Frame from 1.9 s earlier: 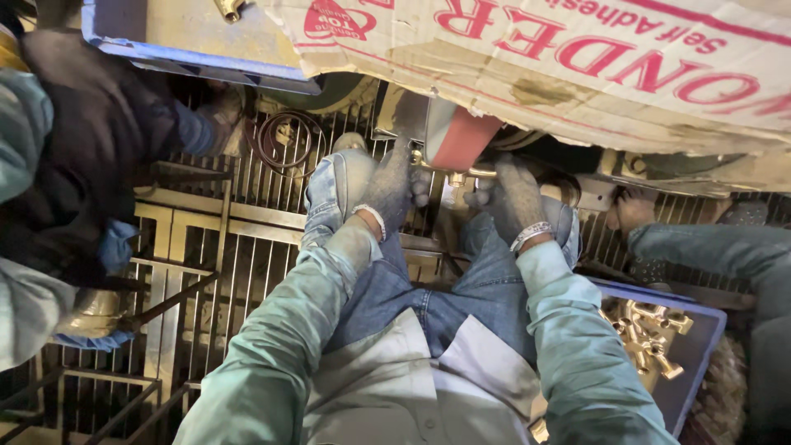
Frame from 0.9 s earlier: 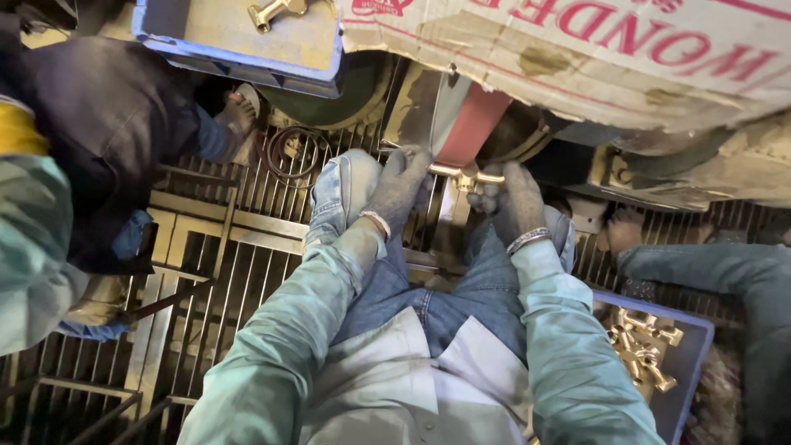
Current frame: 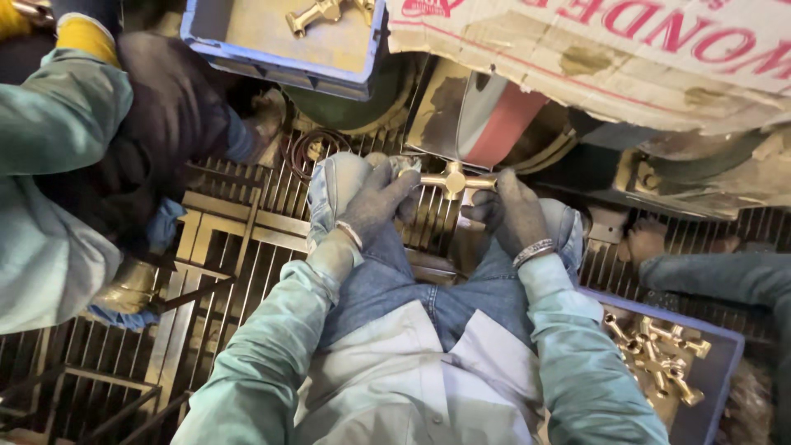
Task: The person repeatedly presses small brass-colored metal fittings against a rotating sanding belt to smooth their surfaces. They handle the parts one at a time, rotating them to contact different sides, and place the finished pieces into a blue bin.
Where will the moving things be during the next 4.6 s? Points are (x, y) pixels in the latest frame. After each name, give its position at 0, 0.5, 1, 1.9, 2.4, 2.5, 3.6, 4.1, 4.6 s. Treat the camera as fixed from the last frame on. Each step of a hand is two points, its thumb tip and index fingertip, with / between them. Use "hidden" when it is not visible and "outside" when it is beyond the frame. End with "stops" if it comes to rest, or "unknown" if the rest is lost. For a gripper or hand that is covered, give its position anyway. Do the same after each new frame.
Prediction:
brass cross-shaped fitting: (455, 182) (453, 171) (451, 169) (449, 163) (456, 203) (483, 224) (484, 180) (487, 181) (482, 173)
left hand: (414, 175)/(415, 176) (421, 163)/(413, 155) (416, 151)/(416, 157) (415, 141)/(418, 153) (401, 169)/(421, 171) (451, 210)/(457, 191) (449, 137)/(465, 156) (446, 149)/(452, 160) (439, 137)/(454, 159)
right hand: (505, 170)/(482, 179) (490, 153)/(464, 163) (491, 164)/(475, 170) (497, 154)/(481, 170) (486, 247)/(514, 202) (465, 256)/(481, 216) (527, 181)/(518, 177) (529, 177)/(520, 183) (510, 169)/(503, 161)

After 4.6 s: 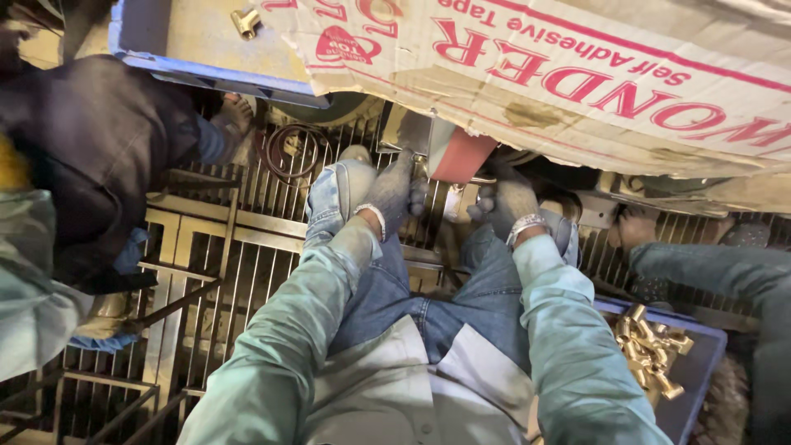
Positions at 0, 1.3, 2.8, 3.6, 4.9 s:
brass cross-shaped fitting: (455, 180) (431, 204) (420, 173) (418, 187) (457, 193)
left hand: (407, 144)/(425, 167) (385, 199)/(387, 192) (383, 151)/(387, 164) (373, 158)/(383, 165) (448, 196)/(446, 196)
right hand: (485, 175)/(478, 165) (491, 187)/(460, 194) (467, 168)/(450, 176) (471, 195)/(462, 190) (460, 195)/(464, 178)

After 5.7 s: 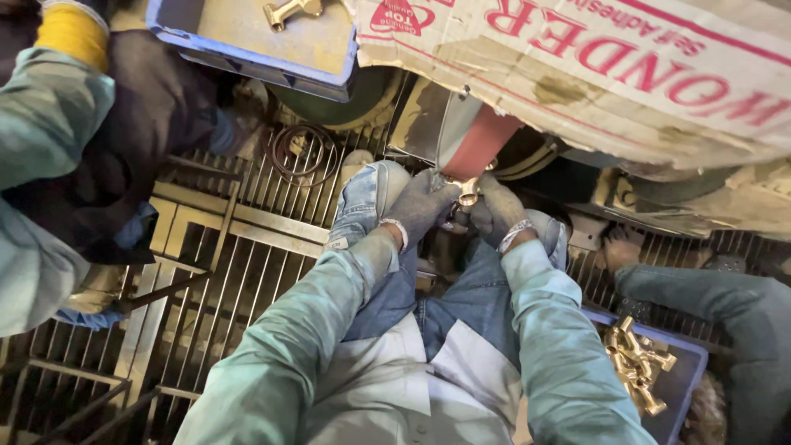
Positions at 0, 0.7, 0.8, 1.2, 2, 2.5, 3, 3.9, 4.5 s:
brass cross-shaped fitting: (467, 188) (467, 267) (470, 251) (461, 198) (450, 190) (445, 188) (441, 185) (407, 193) (290, 7)
left hand: (462, 184)/(459, 179) (438, 213)/(440, 215) (436, 202)/(440, 207) (423, 160)/(431, 184) (415, 146)/(422, 168) (411, 147)/(416, 168) (405, 147)/(412, 172) (376, 147)/(378, 137) (405, 154)/(406, 173)
right hand: (478, 160)/(461, 179) (493, 259)/(467, 238) (523, 235)/(478, 228) (491, 197)/(484, 208) (477, 179)/(474, 188) (474, 177)/(471, 186) (470, 173)/(465, 186) (445, 247)/(453, 227) (465, 232)/(466, 216)

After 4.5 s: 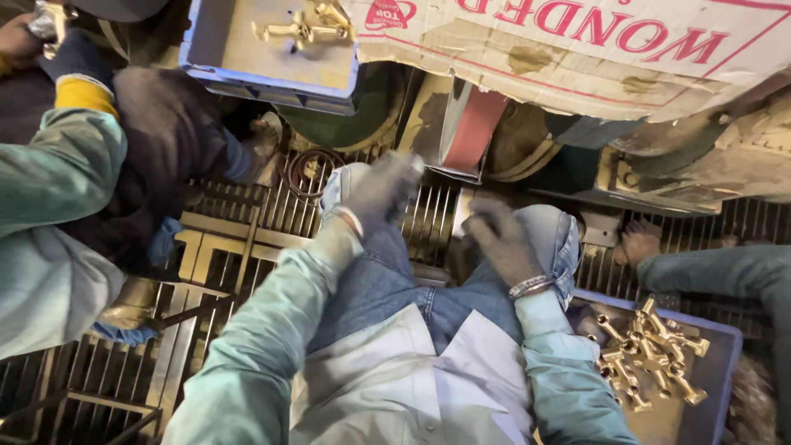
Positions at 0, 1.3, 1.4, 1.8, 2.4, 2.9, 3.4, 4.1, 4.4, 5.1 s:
brass cross-shaped fitting: (622, 373) (621, 390) (627, 386) (659, 304) (469, 266) (466, 198) (474, 174) (460, 170) (461, 168) (463, 183)
left hand: (410, 151)/(413, 170) (437, 191)/(433, 208) (439, 192)/(435, 210) (468, 207)/(472, 220) (439, 212)/(429, 216) (423, 167)/(430, 186) (425, 154)/(437, 174) (434, 167)/(454, 176) (446, 168)/(460, 181) (423, 181)/(433, 196)
right hand: (474, 221)/(473, 207) (588, 346)/(616, 347) (602, 352)/(626, 354) (663, 314)/(678, 305) (489, 212)/(450, 220) (536, 209)/(506, 204) (516, 192)/(507, 186) (499, 195)/(505, 195) (483, 191)/(501, 188) (530, 198)/(515, 192)

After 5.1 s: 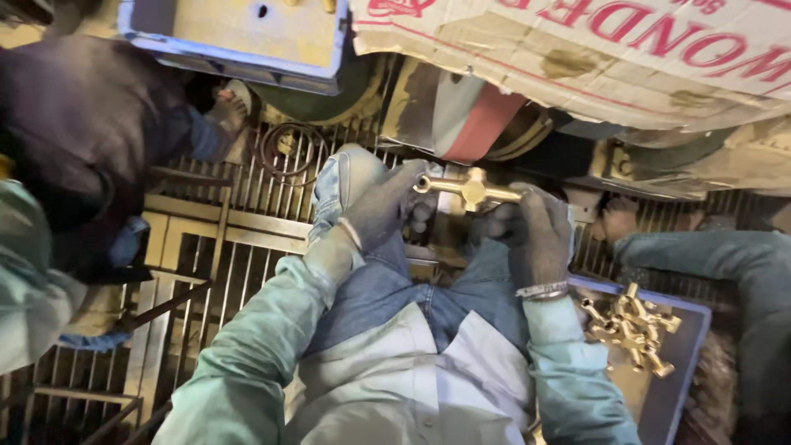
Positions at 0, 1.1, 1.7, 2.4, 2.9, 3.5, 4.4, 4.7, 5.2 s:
brass cross-shaped fitting: (473, 190) (430, 166) (426, 169) (470, 181) (464, 175) (458, 170) (481, 173) (500, 211) (433, 177)
left hand: (419, 173)/(428, 188) (411, 168)/(403, 164) (436, 172)/(408, 167) (426, 142)/(444, 159) (420, 141)/(431, 155) (414, 133)/(426, 151) (441, 154)/(432, 144) (463, 237)/(446, 184) (391, 171)/(389, 172)
right hand: (533, 195)/(517, 186) (416, 179)/(420, 174) (440, 152)/(410, 149) (511, 189)/(502, 183) (505, 172)/(492, 172) (477, 183)/(480, 152) (524, 158)/(503, 159) (573, 207)/(535, 179) (483, 163)/(458, 177)

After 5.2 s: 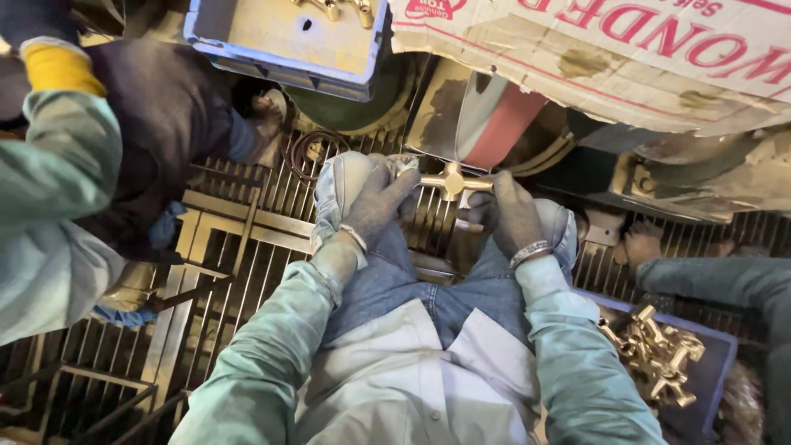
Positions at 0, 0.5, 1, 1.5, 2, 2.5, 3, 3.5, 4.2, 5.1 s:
brass cross-shaped fitting: (454, 183) (452, 172) (447, 166) (445, 162) (449, 177) (516, 232) (492, 192) (482, 186) (480, 179) (519, 195)
left hand: (414, 174)/(412, 176) (421, 162)/(413, 156) (417, 141)/(417, 156) (417, 132)/(421, 153) (407, 139)/(419, 156) (427, 182)/(435, 180) (451, 163)/(455, 181) (443, 141)/(457, 164) (440, 144)/(451, 169) (471, 201)/(463, 153)
right hand: (504, 172)/(478, 185) (490, 154)/(463, 165) (488, 164)/(476, 172) (482, 159)/(471, 166) (500, 189)/(492, 184) (478, 244)/(482, 235) (538, 194)/(521, 190) (523, 193)/(518, 186) (508, 188)/(508, 164) (580, 188)/(551, 179)

